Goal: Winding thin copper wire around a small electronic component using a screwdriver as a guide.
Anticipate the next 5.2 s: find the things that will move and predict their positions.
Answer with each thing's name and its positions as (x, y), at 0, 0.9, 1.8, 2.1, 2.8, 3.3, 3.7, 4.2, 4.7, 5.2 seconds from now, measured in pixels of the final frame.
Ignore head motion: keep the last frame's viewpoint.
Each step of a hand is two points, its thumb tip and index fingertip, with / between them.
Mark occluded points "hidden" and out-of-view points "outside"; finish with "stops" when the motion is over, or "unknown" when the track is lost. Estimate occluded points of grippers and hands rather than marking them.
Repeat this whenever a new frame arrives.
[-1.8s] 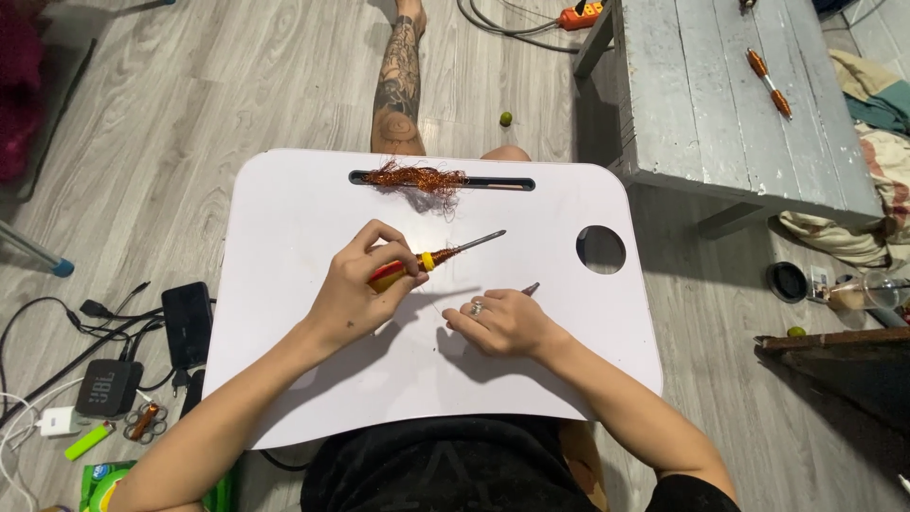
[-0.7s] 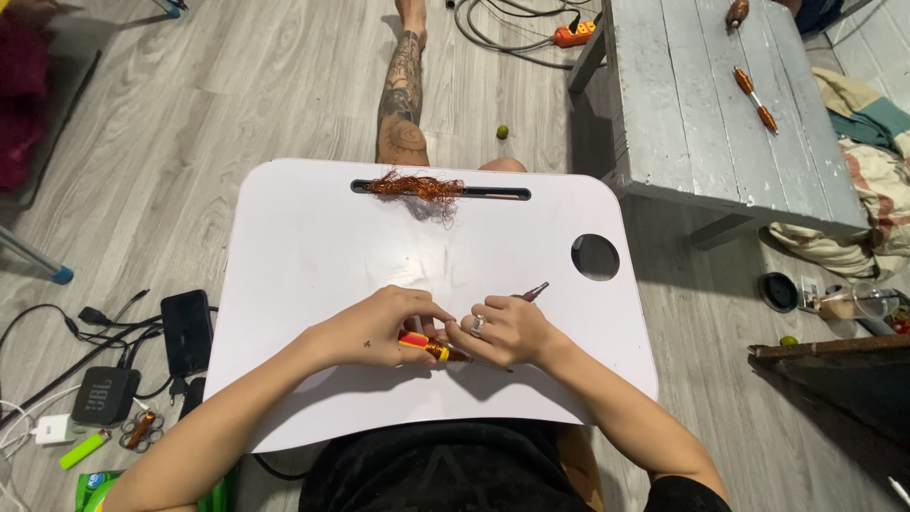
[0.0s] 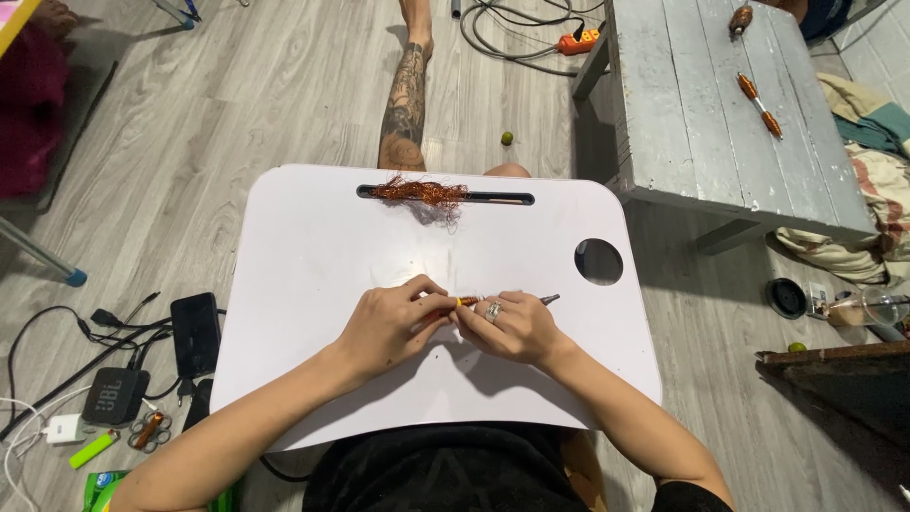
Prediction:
red and yellow screwdriver wound with copper wire: (459, 302) (448, 284) (444, 282) (444, 283) (439, 287) (437, 282) (438, 270) (438, 272) (453, 286) (439, 268)
small copper-wound rotor with metal shaft: (542, 302) (458, 314) (471, 301) hidden hidden hidden (521, 310) (507, 304) (501, 295) (496, 297)
left hand: (447, 319)/(449, 309) (434, 296)/(439, 297) (434, 296)/(436, 294) (432, 297)/(433, 300) (429, 304)/(429, 303) (429, 300)/(427, 299) (427, 287)/(427, 288) (430, 285)/(424, 283) (438, 297)/(436, 288) (422, 281)/(423, 274)
right hand: (459, 314)/(463, 312) (451, 316)/(450, 313) (446, 313)/(446, 311) (445, 314)/(444, 309) (439, 318)/(443, 314) (441, 307)/(441, 305) (446, 308)/(442, 305) (438, 336)/(431, 330) (441, 321)/(440, 328) (435, 325)/(431, 329)

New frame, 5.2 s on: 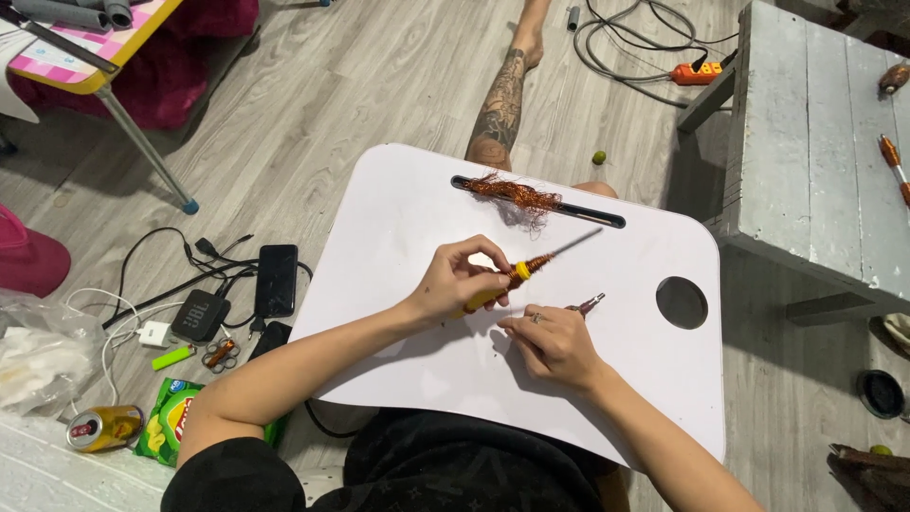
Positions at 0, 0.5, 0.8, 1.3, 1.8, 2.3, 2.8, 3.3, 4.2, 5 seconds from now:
red and yellow screwdriver wound with copper wire: (525, 269) (524, 275) (544, 320) (533, 336) (530, 335) (523, 338) (525, 284) (537, 312) (535, 367) (522, 332)
small copper-wound rotor with metal shaft: (579, 310) (586, 309) (604, 308) (622, 324) (624, 328) (648, 319) (625, 328) (593, 322) hidden hidden
left hand: (504, 278)/(507, 271) (513, 297)/(515, 271) (525, 340)/(536, 306) (515, 341)/(525, 323) (511, 340)/(524, 304) (506, 346)/(515, 318) (507, 298)/(506, 293) (518, 319)/(517, 305) (516, 377)/(519, 322) (516, 348)/(513, 334)
right hand: (510, 323)/(504, 327) (519, 318)/(508, 327) (529, 312)/(533, 323) (528, 304)/(552, 321) (529, 305)/(559, 319) (548, 299)/(574, 320) (533, 322)/(550, 340) (526, 335)/(527, 338) (531, 318)/(553, 336) (545, 312)/(554, 347)

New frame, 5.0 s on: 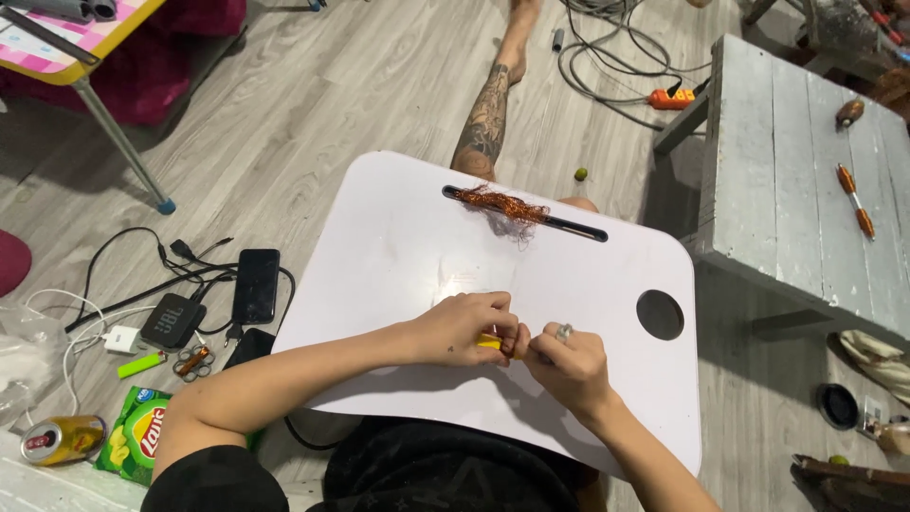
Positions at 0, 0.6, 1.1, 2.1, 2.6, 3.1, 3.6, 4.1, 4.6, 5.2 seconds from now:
red and yellow screwdriver wound with copper wire: (509, 346) (516, 300) (518, 302) (519, 328) (511, 348) (507, 330) (521, 299) (513, 287) (519, 366) (525, 307)
small copper-wound rotor with metal shaft: hidden (595, 337) (589, 339) (589, 326) (592, 341) (604, 347) (614, 352) (624, 358) (635, 364) hidden
left hand: (503, 362)/(500, 348) (498, 315)/(494, 314) (495, 315)/(496, 312) (503, 342)/(505, 313) (489, 351)/(503, 318) (485, 325)/(501, 319) (499, 302)/(513, 296) (498, 304)/(507, 275) (499, 370)/(512, 322) (504, 318)/(528, 300)
right hand: (532, 326)/(541, 361) (524, 334)/(516, 333) (515, 332)/(508, 333) (509, 318)/(503, 316) (517, 317)/(510, 316) (507, 337)/(517, 339) (510, 325)/(507, 322) (506, 334)/(498, 337) (535, 328)/(538, 338) (526, 338)/(520, 341)

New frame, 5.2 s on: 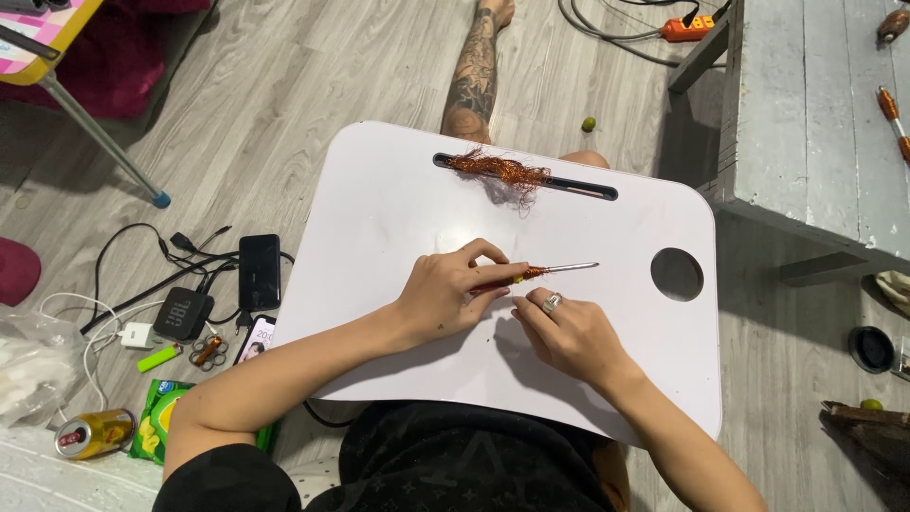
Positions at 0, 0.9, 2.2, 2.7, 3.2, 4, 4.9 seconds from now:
red and yellow screwdriver wound with copper wire: (523, 274) (512, 277) (543, 256) (529, 239) (535, 342) (540, 301) (524, 306)
small copper-wound rotor with metal shaft: hidden hidden (649, 326) (633, 317) (636, 320) (643, 326) (647, 334)
left hand: (502, 288)/(526, 267) (493, 295)/(504, 270) (520, 266)/(537, 244) (520, 258)/(530, 227) (520, 357)/(534, 319) (529, 315)/(557, 286) (511, 317)/(537, 296)
right hand: (526, 307)/(520, 310) (532, 311)/(518, 314) (551, 290)/(549, 273) (536, 291)/(526, 276) (554, 281)/(547, 276) (545, 312)/(534, 308) (543, 311)/(546, 307)

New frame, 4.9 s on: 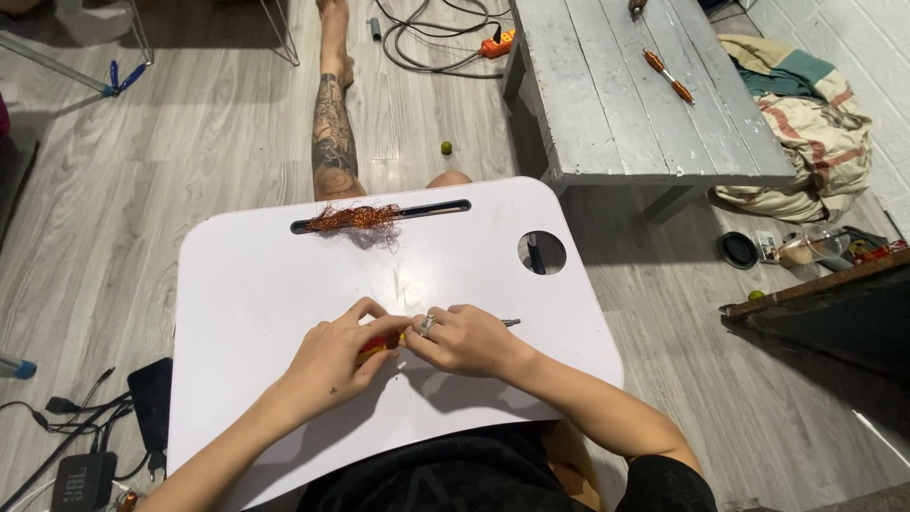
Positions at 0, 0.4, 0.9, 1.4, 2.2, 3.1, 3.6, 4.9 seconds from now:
red and yellow screwdriver wound with copper wire: (400, 338) (394, 303) (419, 373) (391, 320) (409, 347) (403, 330) (394, 301) (409, 371)
small copper-wound rotor with metal shaft: (506, 323) (480, 331) (448, 341) (416, 351) hidden (487, 317) (418, 335) hidden
left hand: (389, 353)/(409, 324) (387, 321)/(393, 281) (406, 388)/(404, 334) (383, 335)/(387, 314) (396, 360)/(404, 317) (385, 348)/(394, 327) (384, 318)/(385, 299) (393, 385)/(399, 332)
right hand: (411, 338)/(414, 332) (406, 336)/(403, 324) (409, 355)/(414, 352) (398, 349)/(392, 339) (418, 338)/(404, 340) (402, 352)/(412, 343) (399, 332)/(401, 322) (403, 332)/(414, 339)

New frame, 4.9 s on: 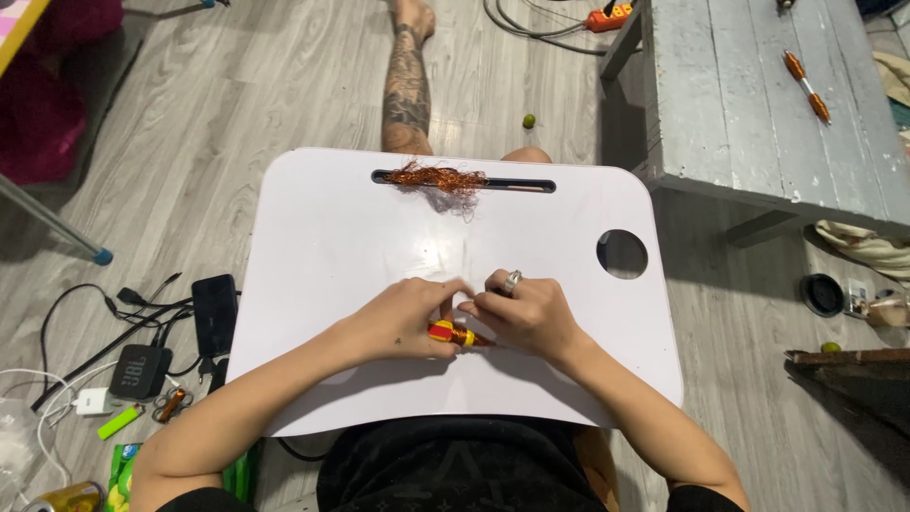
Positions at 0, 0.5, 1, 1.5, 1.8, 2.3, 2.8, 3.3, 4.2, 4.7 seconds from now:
red and yellow screwdriver wound with copper wire: (469, 338) (474, 275) (471, 269) stops
small copper-wound rotor with metal shaft: hidden hidden hidden hidden hidden hidden (465, 274) (546, 292) (490, 275) (490, 274)
left hand: (452, 348)/(465, 297) (463, 293)/(469, 270) (459, 295)/(463, 259) (459, 295)/(463, 261) (461, 292)/(464, 261) (463, 287)/(465, 259) (453, 268)/(463, 258) (470, 283)/(460, 251) (466, 283)/(464, 262) (464, 271)/(467, 261)
right hand: (472, 299)/(481, 308) (472, 301)/(471, 299) (477, 289)/(471, 291) stops

